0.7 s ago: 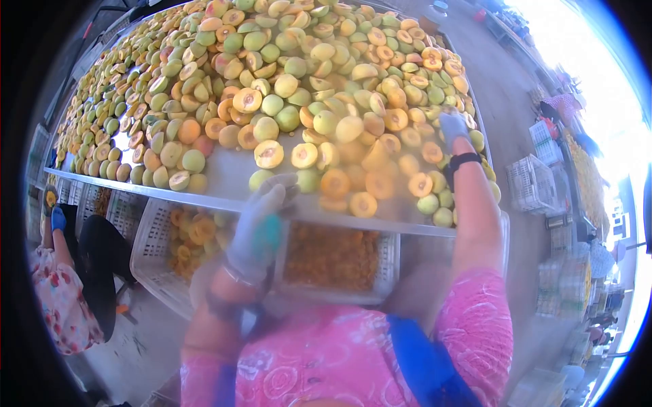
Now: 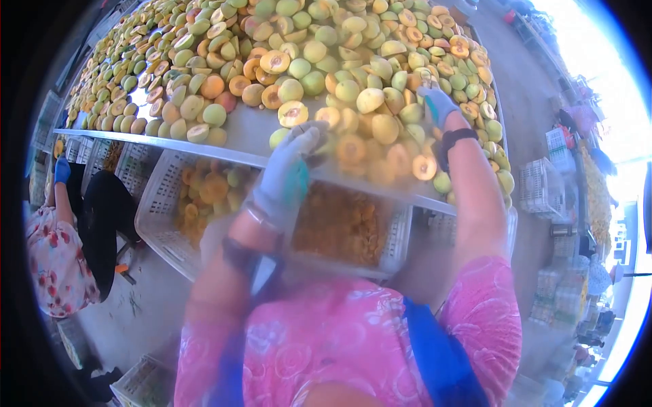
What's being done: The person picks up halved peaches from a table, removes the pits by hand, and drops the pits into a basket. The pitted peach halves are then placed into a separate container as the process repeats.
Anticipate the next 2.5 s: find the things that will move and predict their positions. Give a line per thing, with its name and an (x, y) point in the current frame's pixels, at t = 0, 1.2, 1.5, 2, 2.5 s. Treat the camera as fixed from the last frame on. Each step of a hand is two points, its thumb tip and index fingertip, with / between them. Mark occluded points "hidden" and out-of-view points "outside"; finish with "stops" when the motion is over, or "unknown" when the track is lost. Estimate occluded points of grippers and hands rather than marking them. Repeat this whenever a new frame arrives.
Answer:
yellow peach half with pit: (327, 118) hidden hidden (290, 160) (324, 197)
left hand: (308, 131)/(322, 125) (287, 143)/(286, 127) (285, 148)/(274, 122) (271, 168)/(283, 157) (317, 218)/(325, 193)
right hand: (422, 86)/(427, 82) (425, 174)/(430, 152) (398, 233)/(408, 205) (334, 254)/(334, 247) (338, 248)/(326, 238)

